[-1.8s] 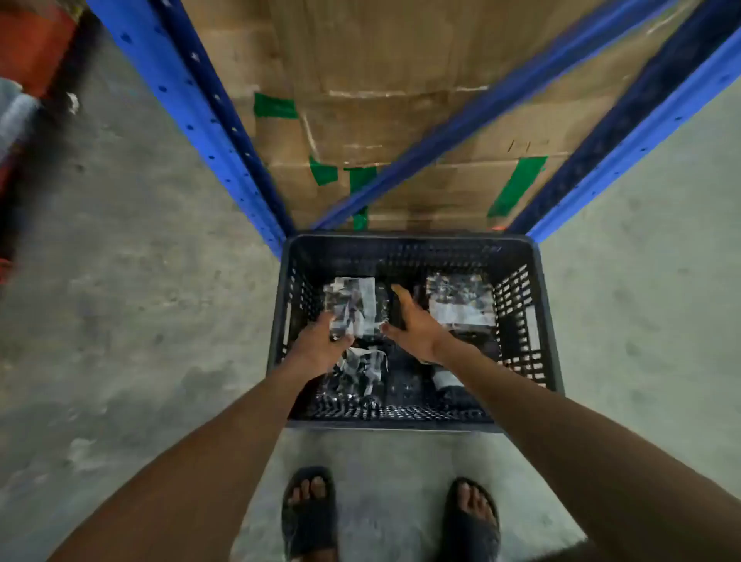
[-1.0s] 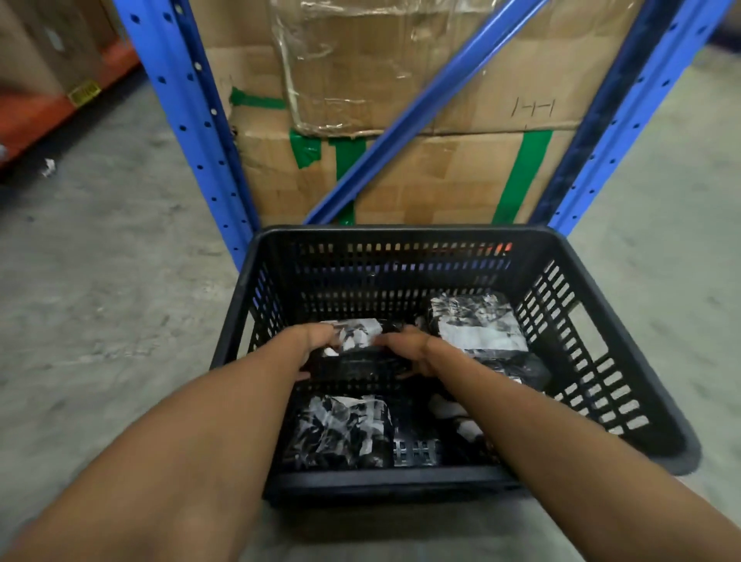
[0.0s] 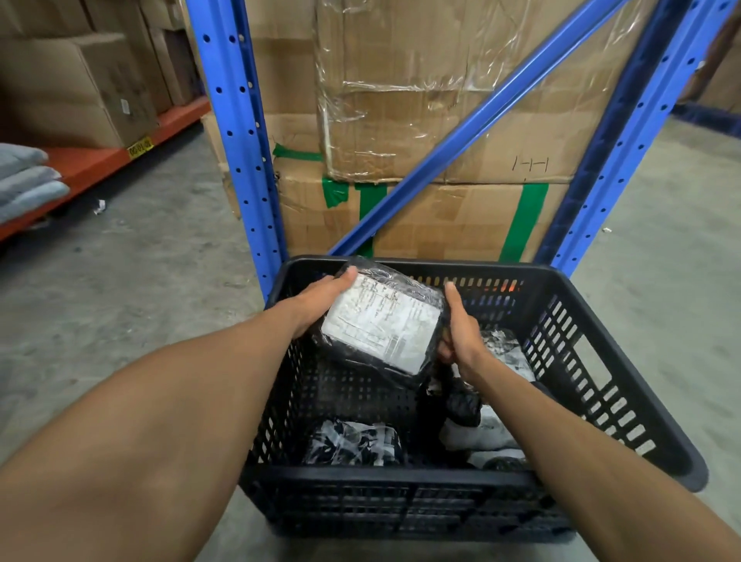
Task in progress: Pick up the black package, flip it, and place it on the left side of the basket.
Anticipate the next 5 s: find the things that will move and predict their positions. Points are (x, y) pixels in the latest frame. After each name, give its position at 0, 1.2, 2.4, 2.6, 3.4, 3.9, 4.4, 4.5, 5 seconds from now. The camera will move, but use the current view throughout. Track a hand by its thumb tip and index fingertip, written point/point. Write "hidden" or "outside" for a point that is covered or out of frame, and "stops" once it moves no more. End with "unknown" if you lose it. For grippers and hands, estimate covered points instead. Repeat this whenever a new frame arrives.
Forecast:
black package with white label: (382, 321) (361, 356) (364, 367) (361, 415) stops
black package with purple-marked label: (353, 444) (353, 444) (353, 444) (353, 444) (353, 421) (381, 374) (369, 327) (364, 323) (381, 350)
left hand: (361, 262)/(343, 277) (347, 325)/(330, 354) (358, 375)/(317, 382) (360, 409)/(319, 427) (341, 372)/(329, 418) (370, 310)/(355, 340) (348, 284)/(371, 312) (341, 286)/(366, 312) (358, 343)/(352, 359)
right hand: (445, 282)/(452, 327) (392, 328)/(385, 336) (389, 400)/(395, 356) (392, 427)/(393, 409) (394, 385)/(390, 391) (445, 310)/(431, 339) (411, 301)/(393, 317) (392, 323)/(386, 330) (403, 337)/(421, 325)

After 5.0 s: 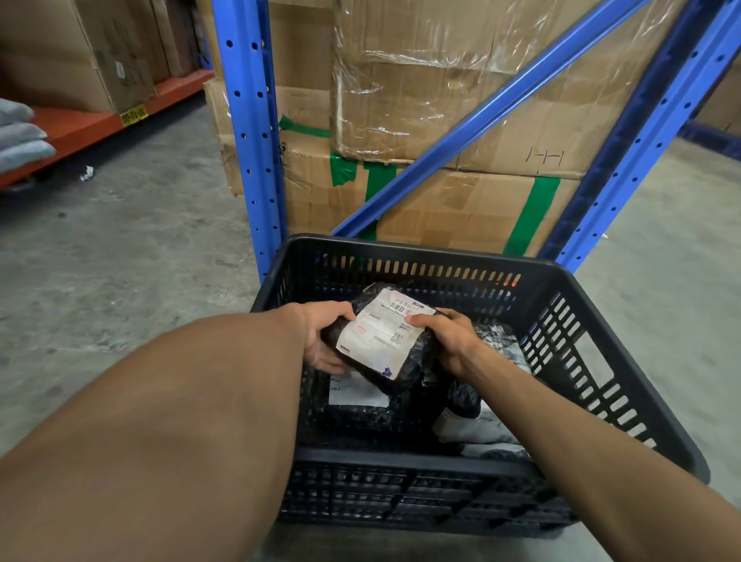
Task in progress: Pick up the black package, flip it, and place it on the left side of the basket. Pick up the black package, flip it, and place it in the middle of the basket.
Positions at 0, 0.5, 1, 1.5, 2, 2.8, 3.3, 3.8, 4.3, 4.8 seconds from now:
black package with purple-marked label: (383, 334) (359, 362) (360, 353) (358, 350) (381, 385) stops
large black package with label: (500, 345) (500, 345) (500, 345) (500, 345) (500, 345) (492, 339) (489, 323) (406, 291) (398, 317) (430, 337)
left hand: (357, 328)/(349, 343) (328, 370)/(309, 380) (336, 355)/(326, 364) (330, 350)/(327, 361) (364, 318)/(336, 306) (461, 366)/(450, 370) (442, 345)/(432, 343) (376, 263)/(383, 283) (345, 293)/(377, 275) (398, 319)/(396, 328)
right hand: (403, 324)/(420, 314) (382, 358)/(393, 322) (379, 344)/(391, 344) (376, 355)/(390, 339) (414, 321)/(414, 296) (475, 353)/(509, 353) (492, 302)/(507, 306) (398, 337)/(417, 319) (412, 316)/(410, 302) (437, 296)/(438, 290)

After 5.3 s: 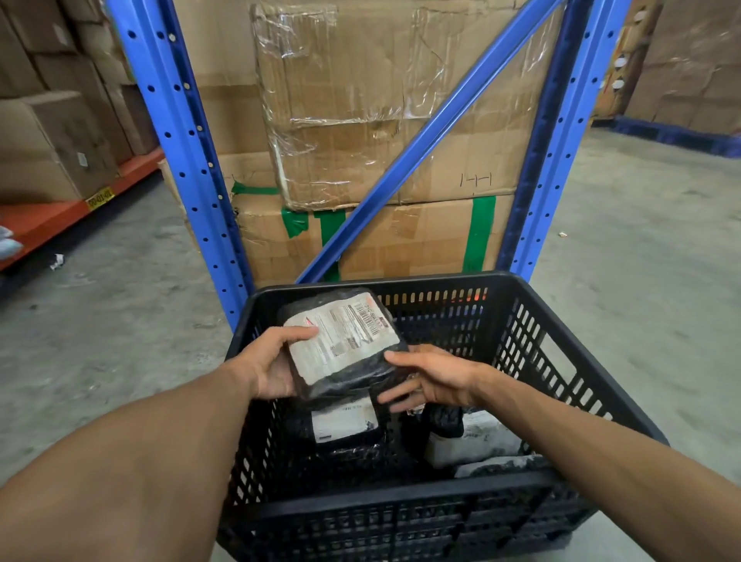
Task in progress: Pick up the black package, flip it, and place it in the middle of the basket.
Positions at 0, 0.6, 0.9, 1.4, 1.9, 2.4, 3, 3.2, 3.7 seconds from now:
large black package with label: (342, 342) (330, 372) (331, 379) (346, 364) stops
glossy black package with label: (435, 390) (435, 390) (435, 390) (435, 390) (435, 390) (440, 382) (442, 341) (445, 316) (431, 282)
left hand: (322, 337)/(328, 339) (320, 378)/(315, 391) (320, 377)/(303, 382) (371, 341)/(362, 333) (417, 370)/(406, 373) (441, 376)/(416, 387) (423, 305)/(415, 335) (420, 298)/(419, 308) (392, 283)/(399, 275)
right hand: (380, 359)/(374, 362) (359, 348)/(365, 339) (365, 373)/(364, 347) (422, 381)/(420, 367) (456, 379)/(462, 373) (446, 370)/(468, 365) (466, 369)/(481, 329) (476, 348)/(488, 308) (498, 322)/(488, 275)

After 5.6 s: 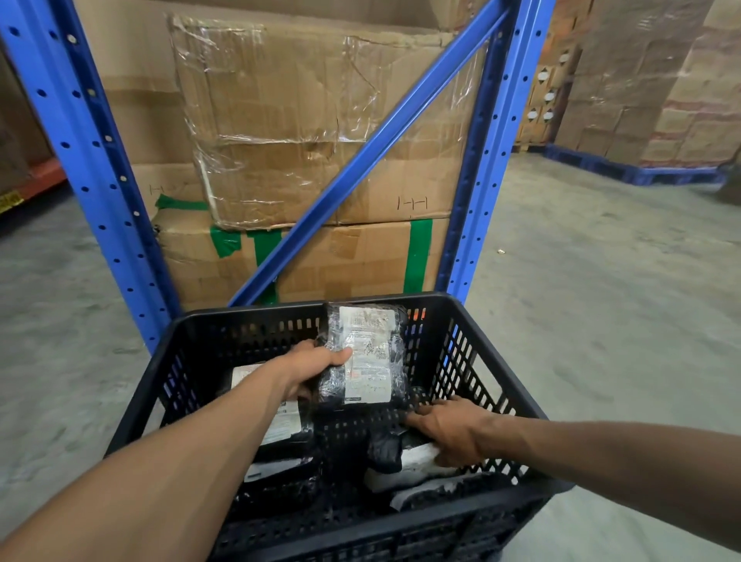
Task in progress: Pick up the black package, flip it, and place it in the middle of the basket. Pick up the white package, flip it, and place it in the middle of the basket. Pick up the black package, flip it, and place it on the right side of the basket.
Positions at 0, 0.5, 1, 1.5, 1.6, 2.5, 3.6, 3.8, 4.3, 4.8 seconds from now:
glossy black package with label: (362, 355) (381, 373) (366, 391) (392, 436) (392, 436) (392, 436) (392, 436) (392, 436) hidden hidden
white-faced package: (411, 457) (421, 424) (428, 411) (419, 391) (411, 373) (381, 307) (380, 389) (379, 395) (380, 394) (401, 428)
left hand: (354, 351)/(328, 349) (379, 404)/(384, 424) (373, 407)/(377, 413) (371, 377)/(357, 404) (368, 355)/(370, 396) (342, 296)/(351, 303) (353, 391)/(340, 390) (357, 416)/(334, 401) (360, 418)/(336, 397) (377, 431)/(356, 398)
right hand: (440, 454)/(399, 412) (447, 408)/(417, 381) (441, 398)/(413, 371) (435, 376)/(417, 353) (433, 358)/(417, 337) (406, 346)/(414, 346) (398, 386)/(405, 366) (404, 402)/(405, 377) (405, 397)/(414, 364) (430, 440)/(441, 442)

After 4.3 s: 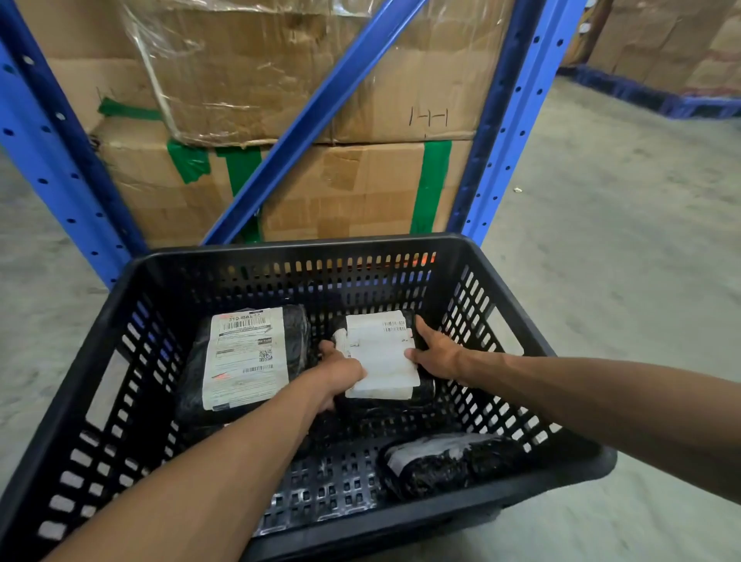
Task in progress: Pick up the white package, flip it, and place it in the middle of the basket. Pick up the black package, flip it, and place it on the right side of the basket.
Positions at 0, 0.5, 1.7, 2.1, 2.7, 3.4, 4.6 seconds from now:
white-faced package: (381, 358) (417, 435) stops
small black package with label: (449, 462) (449, 462) (429, 394) (420, 360) (372, 294) (382, 343) (380, 342)
left hand: (357, 372)/(331, 348) (375, 388)/(352, 351) (379, 306)/(386, 352) (426, 330)/(373, 286) (334, 272)/(341, 296) (358, 348)/(324, 351) (371, 343)/(329, 315)
right hand: (407, 350)/(418, 314) (434, 401)/(447, 404) (450, 333)/(460, 341) (436, 287)/(445, 303) (414, 271)/(434, 264) (406, 347)/(412, 316) (396, 317)/(411, 297)

